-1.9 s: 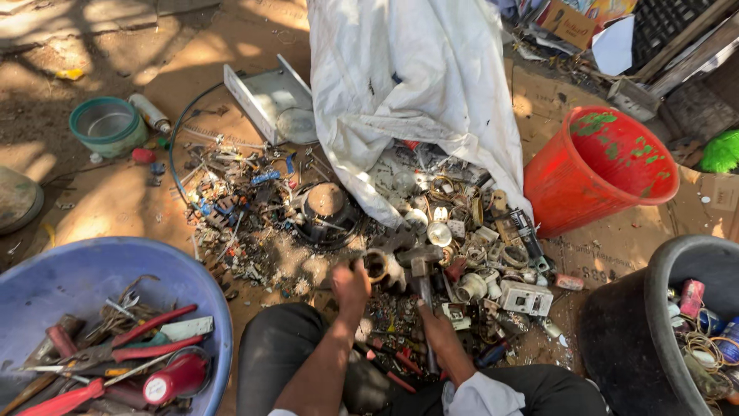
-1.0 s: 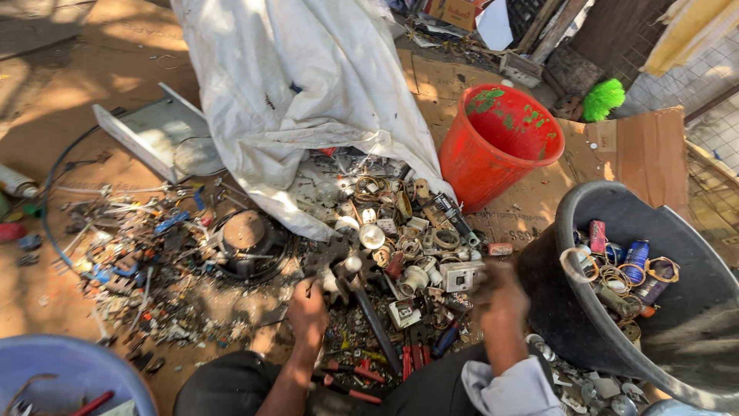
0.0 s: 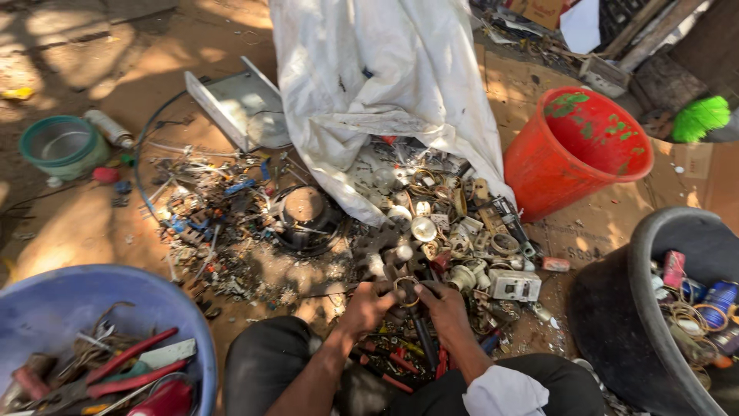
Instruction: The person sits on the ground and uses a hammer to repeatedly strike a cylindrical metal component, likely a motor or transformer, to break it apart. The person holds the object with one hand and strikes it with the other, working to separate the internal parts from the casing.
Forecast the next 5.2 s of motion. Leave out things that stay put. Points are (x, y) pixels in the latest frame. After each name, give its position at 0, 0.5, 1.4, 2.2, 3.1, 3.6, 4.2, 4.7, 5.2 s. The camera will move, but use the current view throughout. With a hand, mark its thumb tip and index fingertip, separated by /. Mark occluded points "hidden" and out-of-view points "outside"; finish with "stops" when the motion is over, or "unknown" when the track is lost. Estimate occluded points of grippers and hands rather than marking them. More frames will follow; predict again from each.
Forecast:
hammer: (418, 318) (403, 301) (523, 288) (544, 341) (392, 281) (413, 280) (406, 297) (527, 337) (399, 295)
round fitting with brass ring: (405, 290) (362, 271) (365, 270) (361, 265) (356, 266) (366, 271) stops
left hand: (391, 292)/(398, 290) (354, 274)/(358, 277) (358, 272)/(354, 282) (354, 268)/(351, 274) (355, 274)/(352, 279) (353, 269)/(353, 271) (352, 277)/(342, 274) (352, 272)/(344, 280) (341, 271)/(345, 270)
right hand: (419, 286)/(419, 282) (396, 295)/(396, 312) (469, 308)/(448, 299) (492, 341)/(462, 303) (385, 296)/(395, 313) (417, 287)/(409, 308) (405, 302)/(405, 323) (470, 335)/(441, 306) (401, 307)/(407, 333)

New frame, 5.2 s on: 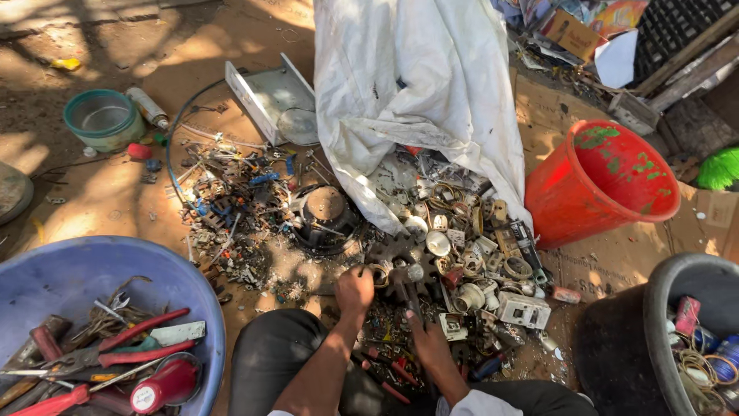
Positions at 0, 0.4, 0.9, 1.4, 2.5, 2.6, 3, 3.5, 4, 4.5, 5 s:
hammer: (412, 303) (424, 298) (543, 351) (470, 288) (431, 294) stops
round fitting with brass ring: (376, 275) (375, 278) (376, 278) (376, 272) (413, 292) (418, 288) (414, 293) (406, 300) (407, 296) (415, 289) (408, 295)
left hand: (356, 271)/(358, 271) (359, 277)/(358, 281) (369, 275)/(364, 276) (365, 281)/(363, 288) (407, 287)/(407, 295) (408, 287)/(412, 295) (405, 288)/(404, 284) (399, 283)/(402, 294) (401, 276)/(399, 291) (415, 299)/(413, 302) (404, 288)/(406, 289)
right hand: (412, 315)/(415, 341) (424, 309)/(415, 329) (488, 348)/(466, 328) (463, 314)/(449, 320) (424, 292)/(418, 290) (422, 294)/(414, 294) (426, 295)/(426, 294) (416, 302)/(418, 297) stops

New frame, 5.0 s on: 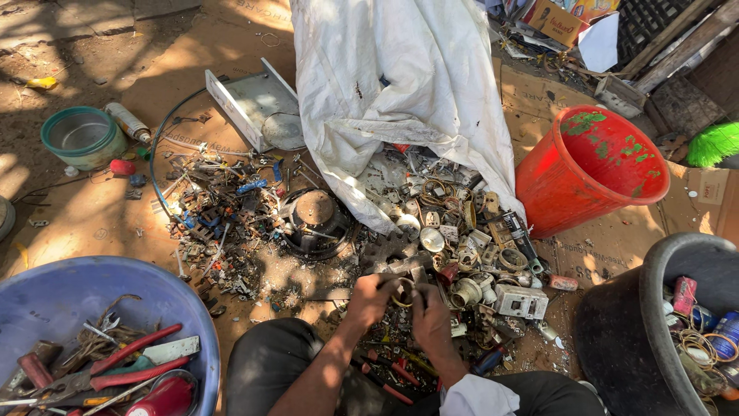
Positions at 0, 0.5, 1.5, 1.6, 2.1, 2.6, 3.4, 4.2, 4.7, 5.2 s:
hammer: (419, 284) (419, 284) (426, 296) (422, 298) (419, 297) (424, 305) (430, 298) stops
round fitting with brass ring: (403, 291) (396, 286) (375, 277) (371, 274) (372, 273) (388, 273) (407, 290) (408, 289) (394, 299) (397, 294)
left hand: (398, 284)/(401, 285) (391, 275)/(393, 279) (362, 281)/(365, 288) (360, 276)/(358, 282) (358, 275)/(350, 289) (375, 271)/(373, 283) (397, 283)/(401, 289) (395, 290)/(396, 292) (378, 299)/(384, 300) (380, 296)/(382, 296)
right hand: (414, 292)/(413, 288) (414, 300)/(410, 290) (418, 296)/(428, 297) (414, 299)/(417, 308) (404, 295)/(407, 288) (420, 291)/(426, 298) (426, 284)/(420, 287) (421, 292)/(423, 287) (408, 303)/(402, 307) (404, 303)/(408, 287)

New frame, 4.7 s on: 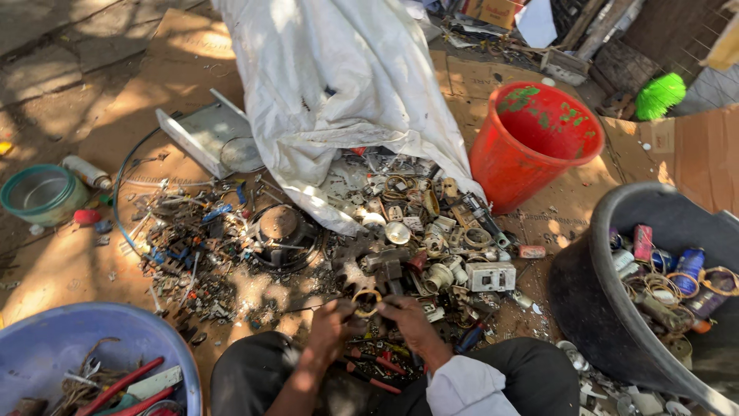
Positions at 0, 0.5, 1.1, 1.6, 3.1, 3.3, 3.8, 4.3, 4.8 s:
hammer: (395, 291) (395, 291) (395, 291) (395, 291) (373, 287) (473, 276) (380, 285) (387, 298) (394, 291)
round fitting with brass ring: (366, 303) (366, 297) (654, 277) (654, 277) hidden hidden hidden hidden hidden
cylindrical metal fitting: (477, 237) (477, 237) (477, 237) (407, 262) (345, 274) (346, 277) (345, 273) (348, 283) (351, 277)
left hand: (350, 305)/(358, 306) (352, 302)/(355, 302) (370, 294)/(371, 298) (376, 287)/(381, 289) (338, 287)/(340, 290) (338, 284)/(338, 288) (337, 284)/(333, 285) (341, 286)/(339, 295) (350, 289)/(348, 289)
right hand: (379, 304)/(374, 310) (374, 304)/(377, 289) (490, 259)/(493, 250) (425, 276)/(413, 276) (369, 298)/(379, 309) (433, 301)/(416, 288) (379, 299)/(388, 317) (377, 310)/(389, 311) (387, 301)/(392, 317)

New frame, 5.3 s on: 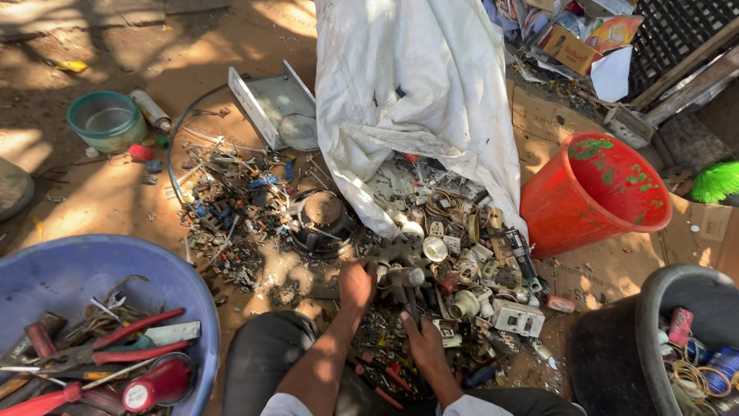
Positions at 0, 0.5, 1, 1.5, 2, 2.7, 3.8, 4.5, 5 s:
hammer: (411, 305) (545, 322) (422, 296) (416, 304) (416, 305) (433, 300) (537, 349) (574, 324) (429, 290)
left hand: (375, 265)/(371, 263) (362, 277)/(362, 281) (362, 276)/(359, 286) (364, 277)/(356, 285) (373, 285)/(369, 291) (364, 276)/(364, 273) (363, 278)/(359, 280) stops
right hand: (407, 315)/(408, 334) (497, 338)/(477, 321) (421, 306)/(418, 327) (414, 307)/(420, 318) (412, 317)/(415, 340) (428, 313)/(419, 325) (455, 317)/(444, 294) (507, 333)/(488, 319) (425, 300)/(425, 322)

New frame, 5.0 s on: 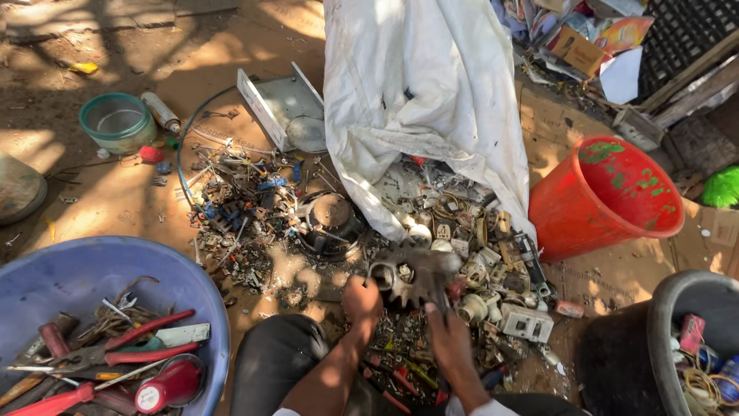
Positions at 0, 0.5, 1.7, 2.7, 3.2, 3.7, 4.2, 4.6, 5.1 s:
hammer: (436, 294) (414, 289) (424, 300) (458, 286) (416, 304) (421, 312) (422, 320) stops
cylindrical metal fitting: (381, 275) (381, 269) (386, 275) (385, 273) (386, 263) (387, 269) (405, 304) (419, 333) hidden
left hand: (371, 278)/(369, 286) (371, 278)/(370, 288) (370, 277)/(366, 281) (369, 277)/(362, 269) (369, 274)/(367, 275) (378, 276)/(382, 279) (390, 313)/(393, 311) (409, 337)/(409, 328) (401, 292)/(396, 294)
right hand: (432, 304)/(433, 326) (418, 303)/(425, 315) (412, 307)/(422, 332) (452, 311)/(444, 324) (410, 318)/(414, 331) (410, 323)/(411, 337) (409, 322)/(407, 315) (438, 328)/(434, 320) (557, 321)/(545, 319)

